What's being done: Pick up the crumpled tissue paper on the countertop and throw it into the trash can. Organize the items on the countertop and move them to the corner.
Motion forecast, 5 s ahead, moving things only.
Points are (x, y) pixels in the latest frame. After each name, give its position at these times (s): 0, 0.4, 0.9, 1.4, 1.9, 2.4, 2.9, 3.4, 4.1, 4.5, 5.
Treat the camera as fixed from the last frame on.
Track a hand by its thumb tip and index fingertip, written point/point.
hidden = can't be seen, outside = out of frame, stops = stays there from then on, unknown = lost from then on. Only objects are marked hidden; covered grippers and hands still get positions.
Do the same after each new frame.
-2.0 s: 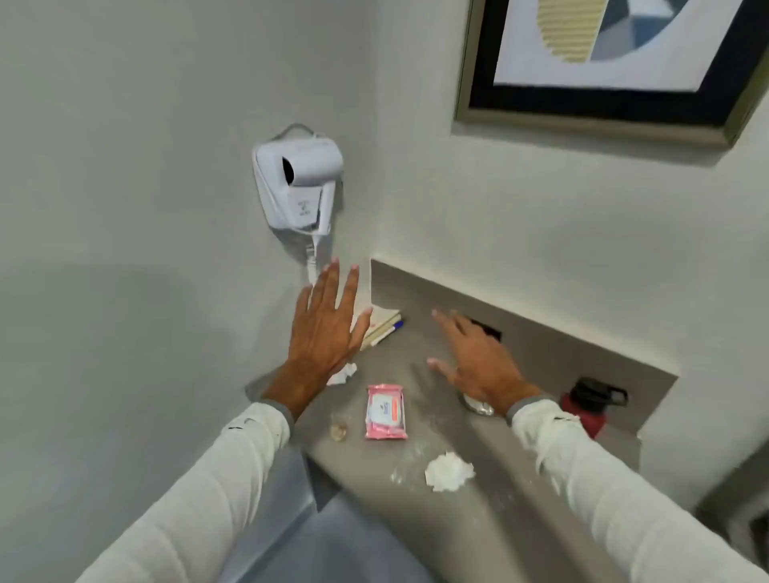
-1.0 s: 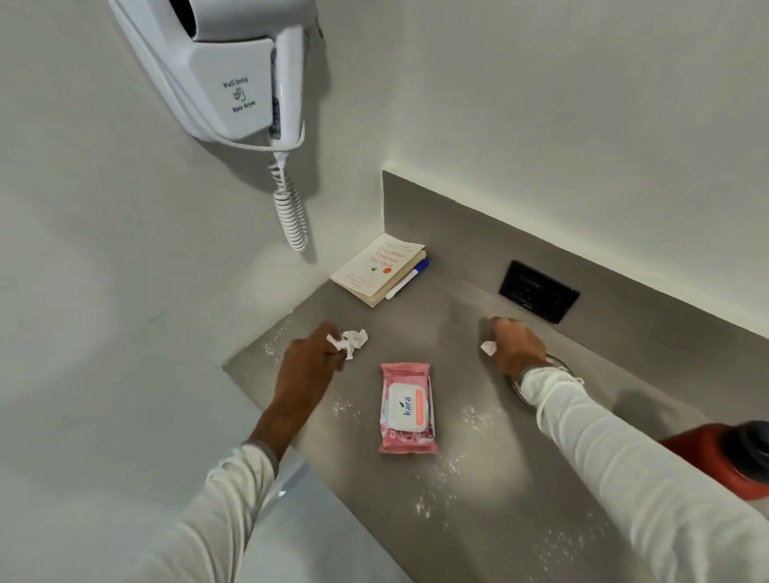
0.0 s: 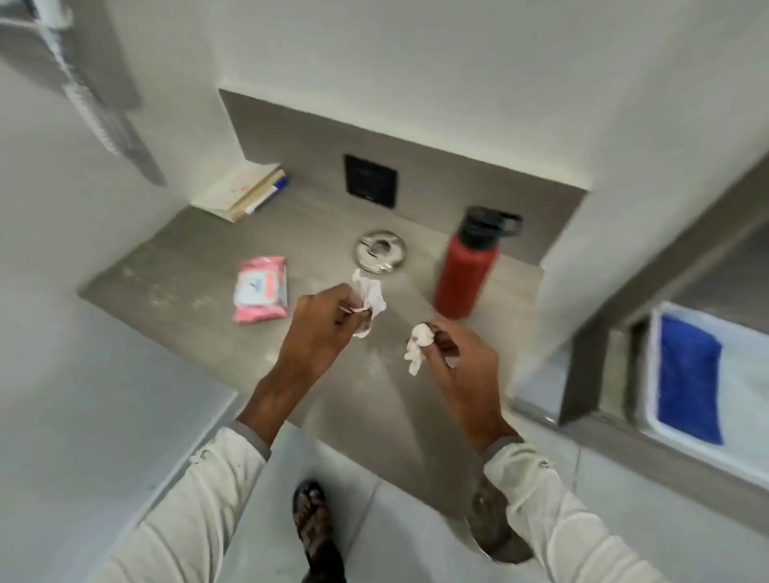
crumpled white tissue: (419, 345) (632, 530) hidden hidden hidden hidden hidden hidden hidden hidden hidden
crumpled white tissue: (367, 301) (623, 538) hidden hidden hidden hidden hidden hidden hidden hidden hidden
pink wet wipes pack: (261, 288) (261, 288) (261, 288) (261, 288) (261, 288) (261, 288) (273, 260) (295, 195) (289, 198) stops
round metal ashtray: (380, 251) (380, 251) (380, 251) (380, 251) (380, 251) (380, 251) (369, 246) (344, 230) (266, 202) (250, 183) (253, 183)
left hand: (363, 316)/(360, 315) (619, 560)/(607, 556) (518, 540)/(495, 512) (563, 571)/(571, 519) (398, 383)/(362, 327) (244, 310)/(223, 281) (283, 272)/(280, 248) (297, 203)/(297, 184) (214, 214)/(220, 209) (208, 218)/(219, 210) (296, 235)/(299, 214)
right hand: (424, 335)/(422, 330) (614, 524)/(630, 529) (543, 544)/(548, 534) (607, 553)/(614, 498) (439, 397)/(453, 320) (337, 304)/(361, 261) (344, 251)/(369, 232) (315, 231)/(344, 211) (230, 204)/(264, 186) (221, 187)/(247, 168) (304, 233)/(325, 232)

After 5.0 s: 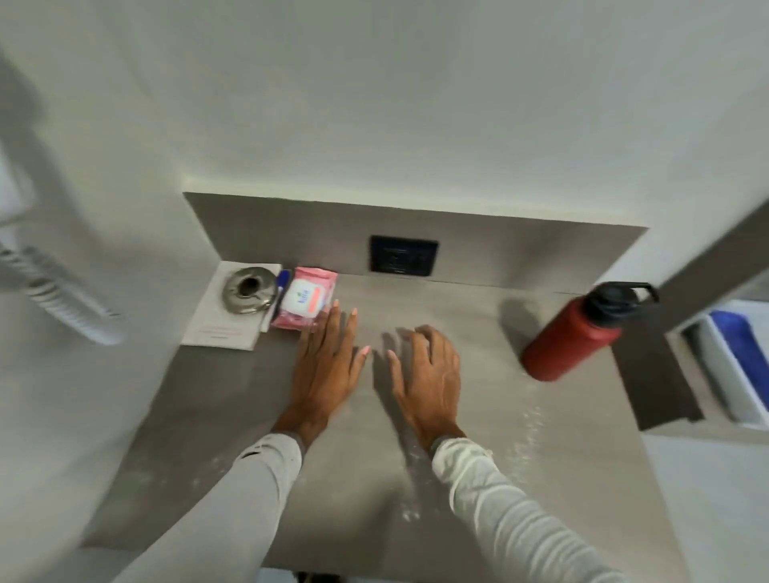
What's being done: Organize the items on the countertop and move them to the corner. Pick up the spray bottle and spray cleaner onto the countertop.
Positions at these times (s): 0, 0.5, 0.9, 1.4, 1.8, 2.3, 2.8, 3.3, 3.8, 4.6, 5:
red water bottle: (578, 333) (583, 330) (425, 281) (358, 255) (351, 259) stops
clear spray bottle: outside outside outside outside outside outside outside outside outside (709, 555) (699, 535)
left hand: (364, 349)/(349, 320) (382, 360)/(364, 336) (344, 373)/(345, 344) (339, 371)/(339, 341) (378, 361)/(374, 345) (703, 377)/(668, 345) outside outside/(751, 349) (692, 482)/(635, 444) (624, 572)/(546, 534) (747, 525)/(703, 491)
right hand: (392, 352)/(405, 338) (528, 351)/(575, 343) (393, 315)/(424, 295) (335, 292)/(366, 274) (449, 327)/(462, 307) (752, 365)/(763, 330) outside outside outside/(767, 428) (713, 554)/(685, 486) (690, 568)/(671, 485)

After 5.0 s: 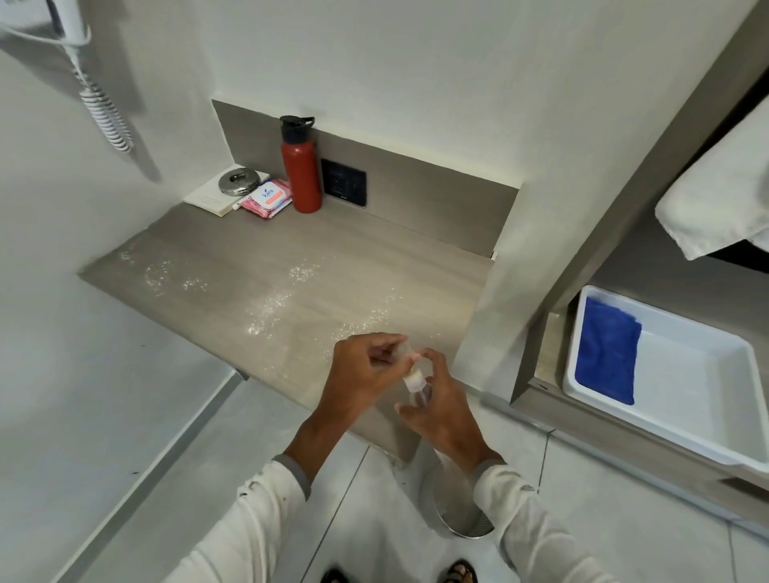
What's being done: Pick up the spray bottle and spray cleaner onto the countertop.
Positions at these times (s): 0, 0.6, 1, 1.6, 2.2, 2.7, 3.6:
clear spray bottle: (423, 399) (420, 422) (396, 419) (345, 400) (236, 331) (385, 362) outside
left hand: (415, 360)/(406, 337) (340, 392)/(307, 373) (339, 408)/(300, 376) (322, 398)/(282, 365) (319, 390)/(291, 365) (318, 391)/(278, 361) (664, 415)/(619, 348)
right hand: (393, 405)/(413, 353) (385, 412)/(394, 385) (359, 394)/(361, 372) (310, 361)/(316, 381) (196, 300)/(204, 308) (360, 326)/(364, 331) (764, 325)/outside

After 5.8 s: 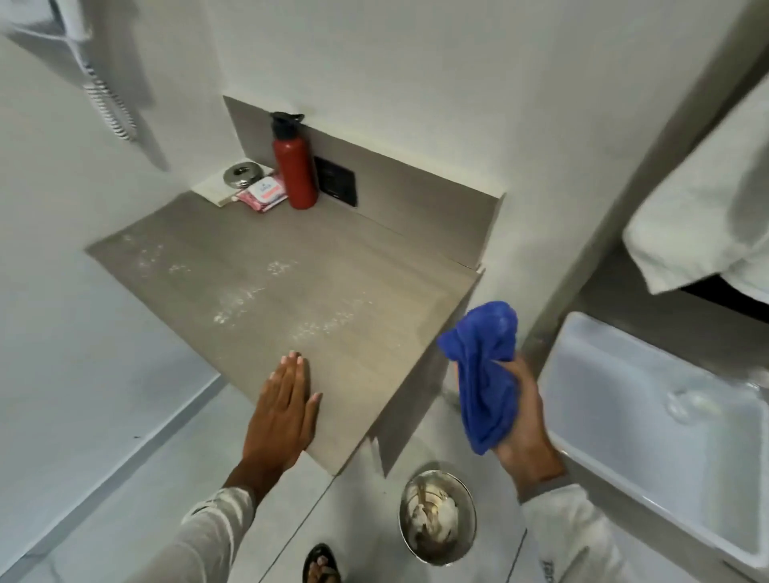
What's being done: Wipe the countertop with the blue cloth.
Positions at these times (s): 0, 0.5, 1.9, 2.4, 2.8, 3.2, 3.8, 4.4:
blue cloth: (484, 373) (320, 321) (362, 334) (239, 337) (284, 267) (265, 253) (258, 261) (195, 313)
left hand: (317, 397)/(303, 368) (244, 341)/(237, 313) (388, 337)/(384, 307) (234, 364)/(264, 338) (286, 287)/(316, 272) (284, 253)/(274, 234) (266, 275)/(287, 254) (186, 325)/(214, 305)
right hand: (492, 356)/(475, 337) (299, 329)/(318, 302) (402, 261)/(412, 259) (328, 267)/(352, 258) (335, 259)/(366, 250) (331, 262)/(362, 249) (324, 265)/(357, 251) (250, 255)/(268, 240)

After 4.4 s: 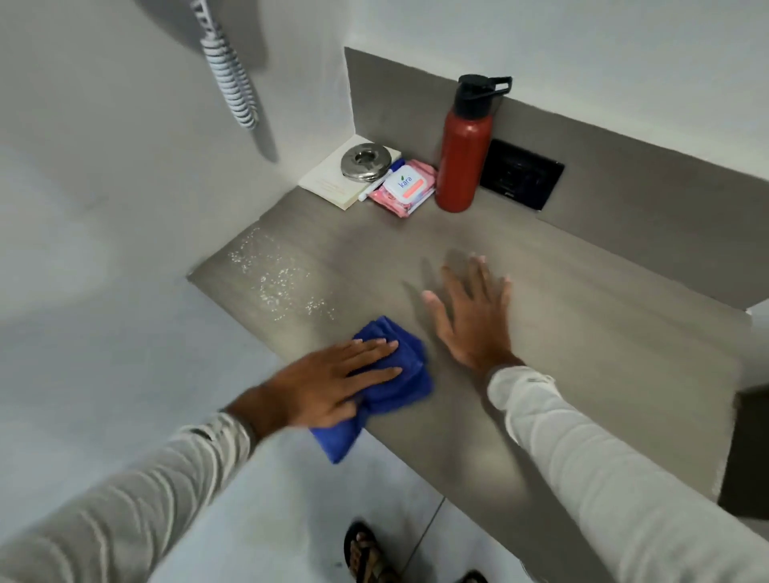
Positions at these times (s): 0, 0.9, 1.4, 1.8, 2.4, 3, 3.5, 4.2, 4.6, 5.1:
blue cloth: (374, 385) (357, 355) (297, 246) (268, 252) (311, 328) (240, 289) (505, 399) (639, 465) (509, 298) (632, 564)
left hand: (359, 398)/(387, 366) (392, 344)/(366, 329) (308, 250)/(316, 226) (277, 242)/(261, 226) (337, 325)/(317, 296) (264, 281)/(235, 265) (547, 408)/(519, 363) (409, 327)/(407, 298) (394, 312)/(395, 281) (404, 327)/(394, 294)
right hand: (432, 295)/(446, 268) (413, 277)/(436, 250) (400, 273)/(432, 245) (373, 297)/(388, 261) (375, 300)/(389, 263) (374, 293)/(386, 259) (536, 296)/(524, 290) (628, 428)/(647, 402) (481, 276)/(505, 248) (590, 517)/(614, 471)

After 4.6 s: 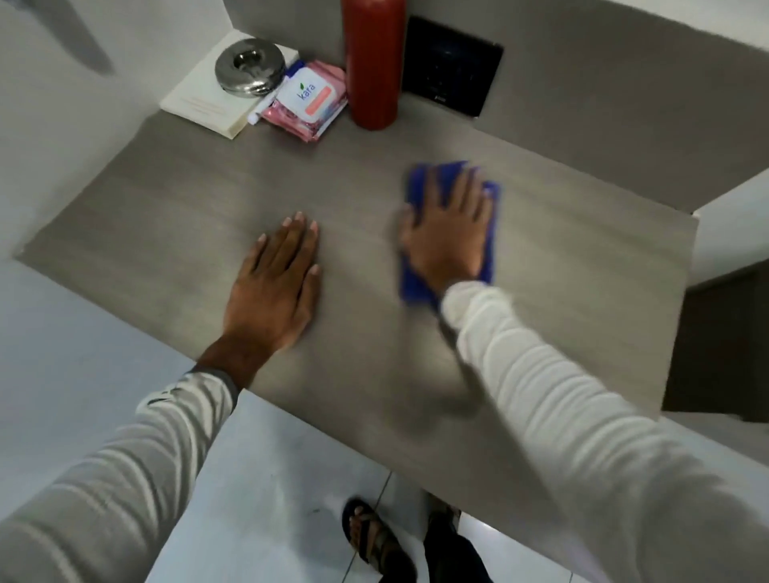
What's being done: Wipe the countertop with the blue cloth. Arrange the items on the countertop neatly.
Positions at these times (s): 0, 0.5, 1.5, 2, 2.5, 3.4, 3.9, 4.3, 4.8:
blue cloth: (448, 232) (591, 504) (613, 327) outside outside outside outside hidden hidden
left hand: (311, 269)/(308, 229) (326, 286)/(309, 246) (374, 318)/(356, 276) (528, 378)/(473, 342) outside outside (488, 346)/(434, 313) (303, 238)/(286, 226) (301, 201)/(286, 197)
right hand: (414, 209)/(440, 170) (548, 462)/(570, 409) (569, 290)/(612, 255) (658, 551)/(667, 500) outside outside (568, 348)/(569, 295) (356, 224)/(375, 176) (362, 187)/(385, 169)

